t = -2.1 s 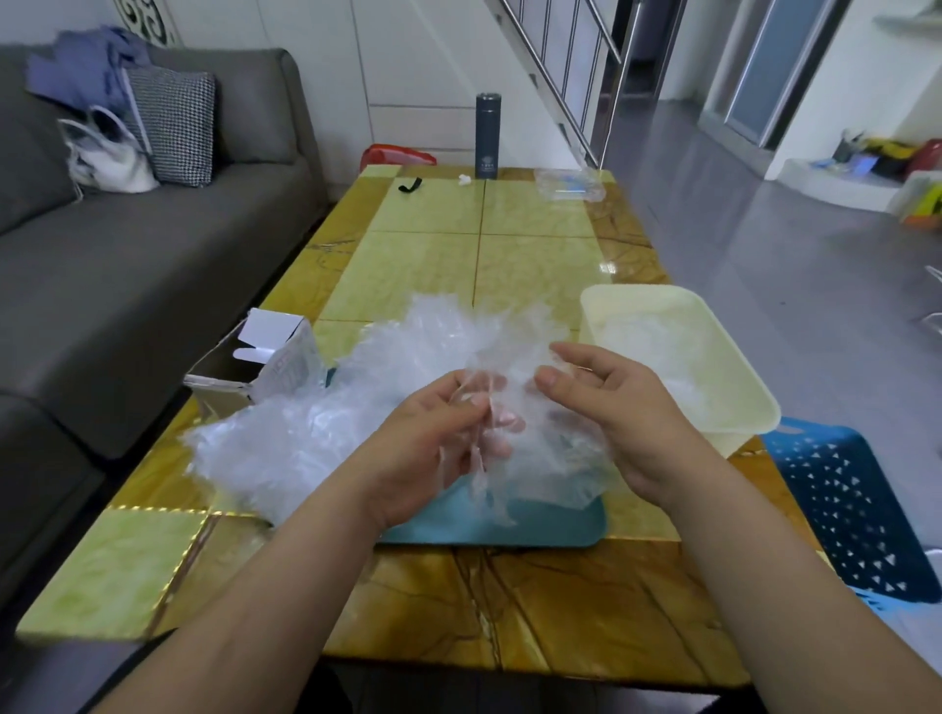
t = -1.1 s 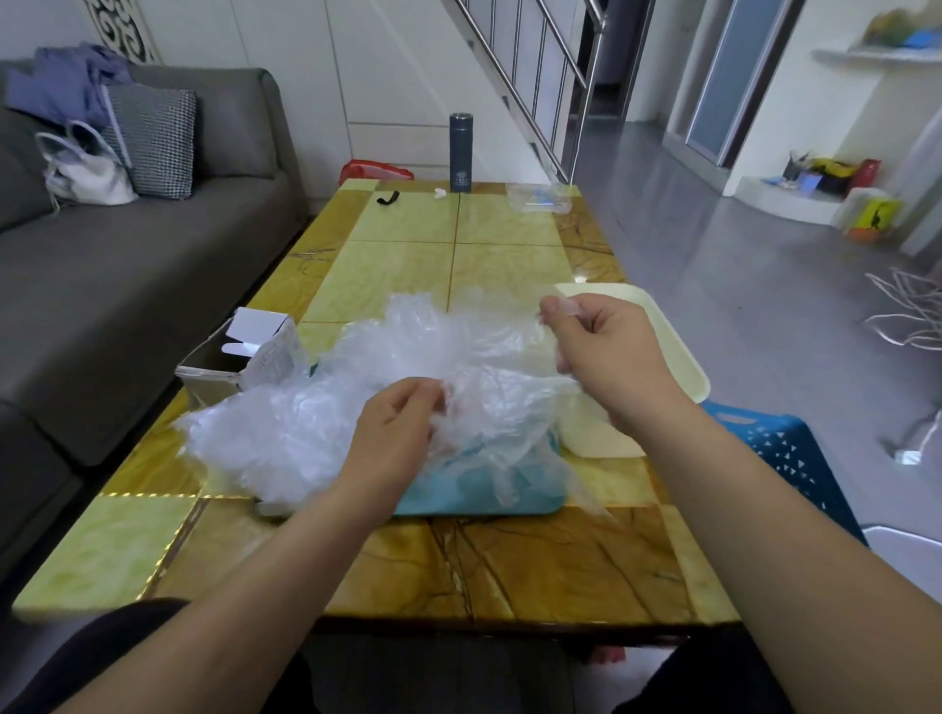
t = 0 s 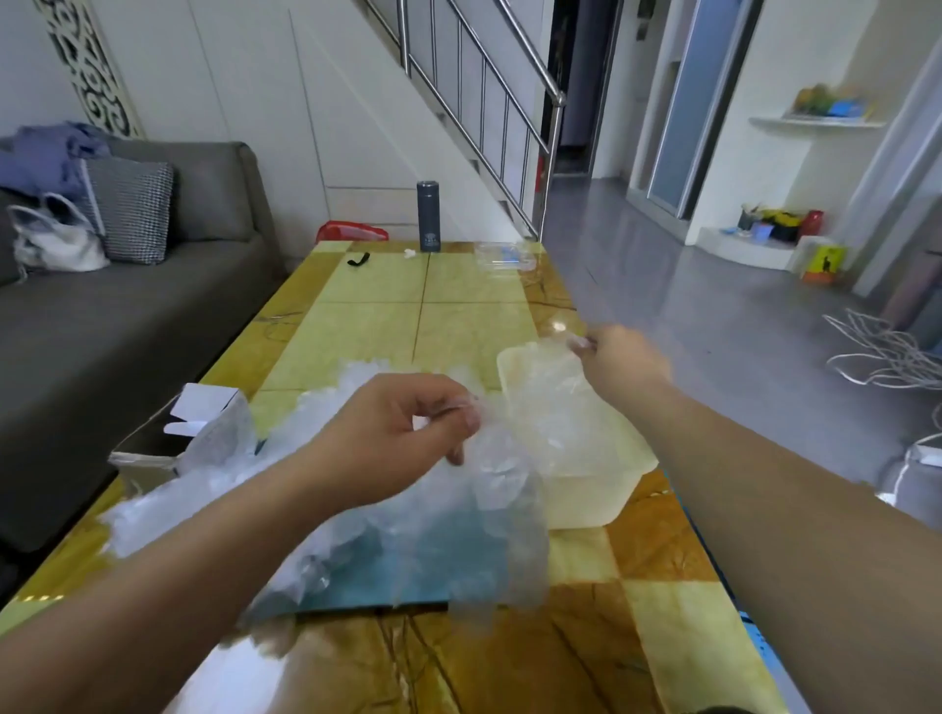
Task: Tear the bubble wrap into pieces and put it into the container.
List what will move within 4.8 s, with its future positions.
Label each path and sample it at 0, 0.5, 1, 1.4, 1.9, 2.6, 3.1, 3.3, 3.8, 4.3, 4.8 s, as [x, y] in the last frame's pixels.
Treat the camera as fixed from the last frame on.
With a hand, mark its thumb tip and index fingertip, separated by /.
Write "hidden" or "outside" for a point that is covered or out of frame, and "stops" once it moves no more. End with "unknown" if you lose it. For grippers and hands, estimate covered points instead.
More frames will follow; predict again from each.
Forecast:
pile of clear plastic gloves: [331, 508] [331, 508] [331, 508] [331, 508] [331, 508] [331, 508] [331, 508] [331, 508] [331, 508] [316, 477] [352, 464]
clear plastic glove: [493, 508] [553, 403] [570, 441] [557, 435] hidden hidden hidden hidden hidden hidden hidden
clear plastic glove: hidden hidden hidden hidden hidden [391, 544] [430, 559] [430, 552] [347, 568] [333, 605] [412, 589]
left hand: [468, 411]/[465, 445] [514, 328]/[513, 345] [550, 376]/[539, 360] [490, 385]/[492, 391] [423, 493]/[428, 495] [312, 443]/[382, 487] [396, 528]/[403, 482] [392, 503]/[401, 496] [350, 525]/[359, 534] [248, 550]/[220, 498] [308, 503]/[304, 451]
right hand: [581, 336]/[591, 361] [569, 366]/[562, 343] [552, 405]/[545, 395] [526, 442]/[526, 425] [494, 431]/[478, 388] [423, 502]/[427, 500] [458, 518]/[464, 517] [451, 514]/[459, 521] [381, 501]/[378, 511] [326, 512]/[336, 531] [402, 500]/[410, 519]

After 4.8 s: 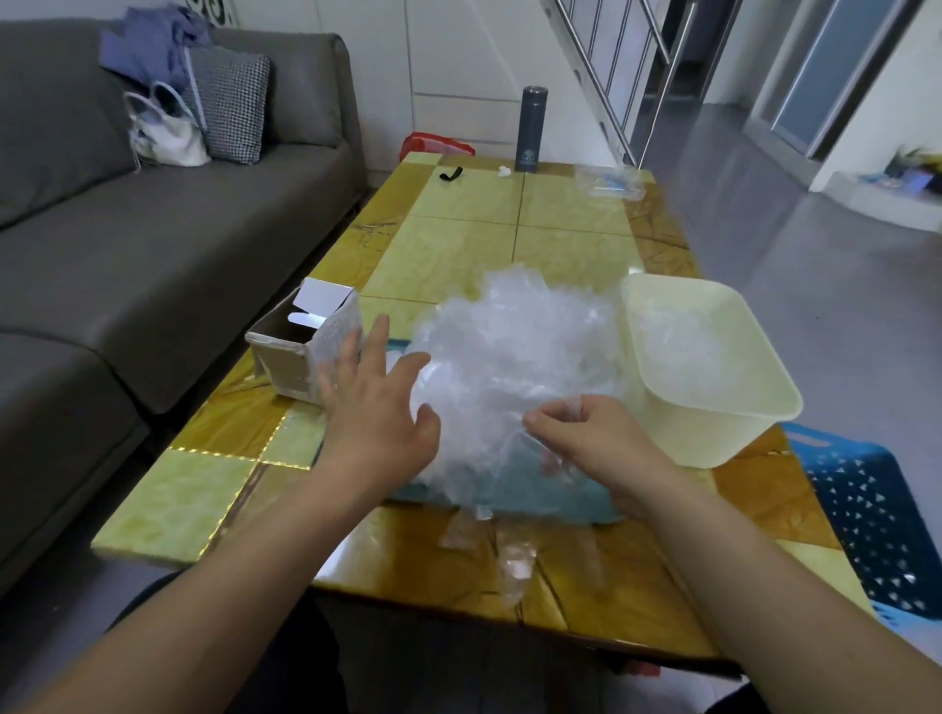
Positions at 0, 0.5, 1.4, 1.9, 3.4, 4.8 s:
pile of clear plastic gloves: [508, 368] [495, 399] stops
clear plastic glove: [530, 501] [613, 425] [639, 376] [566, 386] [631, 390] [703, 349]
clear plastic glove: hidden hidden [575, 249] [554, 313] [617, 356] [699, 335]
left hand: [431, 404]/[428, 355] [585, 323]/[609, 272] [515, 171]/[502, 218] [526, 310]/[524, 325] [604, 321]/[569, 300] [720, 293]/[685, 288]
right hand: [527, 416]/[530, 436] [627, 346]/[644, 366] [618, 325]/[607, 319] [563, 346]/[556, 349] [684, 343]/[683, 351] [796, 266]/[796, 251]

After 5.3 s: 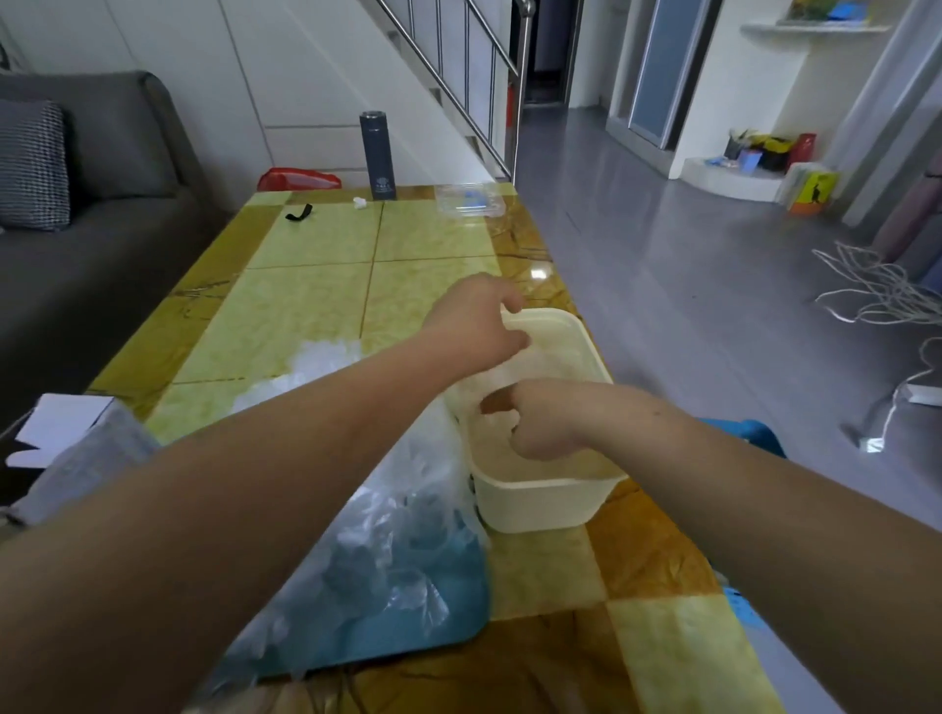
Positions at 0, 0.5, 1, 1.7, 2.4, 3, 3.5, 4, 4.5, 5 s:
clear plastic glove: hidden hidden hidden [320, 447] [344, 498] [413, 547] [403, 559] [339, 579] [340, 592] [489, 640]
clear plastic glove: hidden hidden hidden hidden hidden hidden [329, 435] [273, 437] [260, 527] [387, 396]
left hand: [527, 340]/[518, 311] [409, 500]/[399, 442] [328, 458]/[324, 468] [250, 459]/[255, 416] [286, 438]/[317, 464] [355, 455]/[362, 460] [293, 419]/[307, 403] [191, 402]/[201, 359] [239, 417]/[306, 441] [376, 288]/[410, 310]
right hand: [517, 431]/[472, 401] [499, 385]/[481, 391] [395, 506]/[343, 440] [363, 441]/[367, 442] [343, 462]/[348, 441] [410, 468]/[410, 484] [392, 469]/[402, 493] [314, 513]/[315, 530] [321, 506]/[342, 497] [407, 545]/[412, 564]

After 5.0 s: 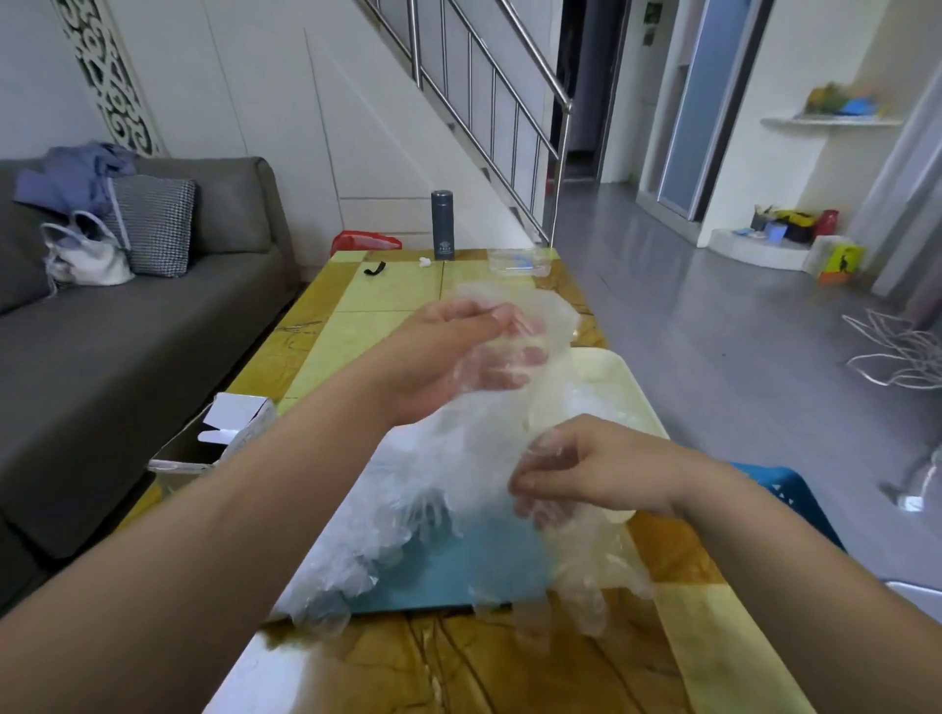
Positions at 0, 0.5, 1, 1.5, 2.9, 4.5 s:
clear plastic glove: [574, 545] [630, 501] [651, 443] [604, 400] hidden hidden
clear plastic glove: [508, 383] [567, 414] hidden hidden hidden hidden
clear plastic glove: hidden hidden hidden hidden [446, 373] [521, 531]
left hand: [508, 315]/[525, 330] [559, 382]/[570, 374] unknown
right hand: [518, 481]/[519, 496] [614, 424]/[602, 432] [637, 385]/[630, 397] [612, 353]/[617, 362] [469, 362]/[480, 340] [506, 462]/[501, 475]

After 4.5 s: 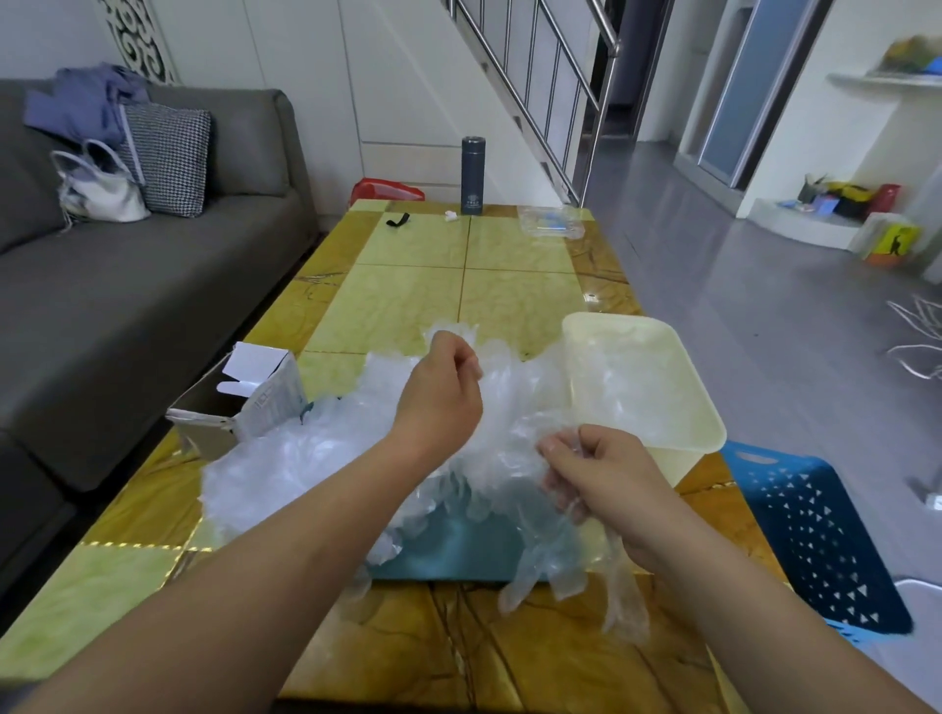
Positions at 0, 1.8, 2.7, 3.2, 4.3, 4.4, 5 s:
clear plastic glove: [559, 515] [641, 375] [616, 402] hidden hidden hidden hidden
clear plastic glove: [478, 375] [628, 362] [614, 393] hidden hidden hidden hidden
clear plastic glove: hidden hidden hidden [491, 393] [485, 479] [498, 459] [503, 392]
left hand: [462, 363]/[471, 367] [618, 318]/[612, 315] [537, 427]/[531, 392] [487, 336]/[491, 337] [500, 451]/[492, 445] [482, 447]/[477, 446] [480, 395]/[476, 386]
right hand: [547, 440]/[540, 453] [692, 315]/[690, 301] [580, 435]/[570, 421] [527, 362]/[534, 325] [512, 400]/[527, 403] [556, 357]/[566, 369] [527, 409]/[519, 418]

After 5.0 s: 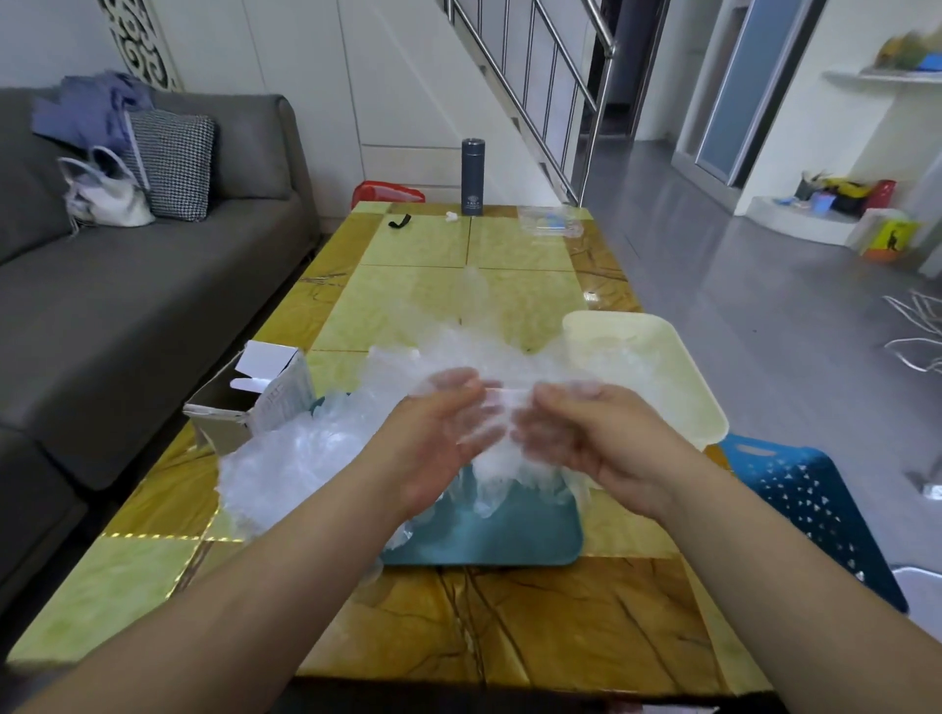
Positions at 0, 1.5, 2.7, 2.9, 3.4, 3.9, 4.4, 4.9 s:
clear plastic glove: [508, 383] [542, 456] [523, 449] [530, 400] [726, 386] hidden hidden hidden
clear plastic glove: hidden [470, 356] [432, 381] [430, 335] [599, 372] [592, 377] [648, 392] [623, 398]
left hand: [486, 386]/[482, 377] [435, 331]/[446, 344] [413, 311]/[438, 324] [415, 278]/[441, 280] [593, 253]/[601, 229] [577, 276]/[581, 277] [611, 339]/[614, 341] [574, 315]/[573, 305]
right hand: [531, 398]/[524, 408] [541, 405]/[532, 421] [491, 384]/[489, 391] [514, 341]/[512, 344] [706, 307]/[684, 321] [624, 333]/[614, 332] [672, 337]/[654, 330] [582, 410]/[564, 389]

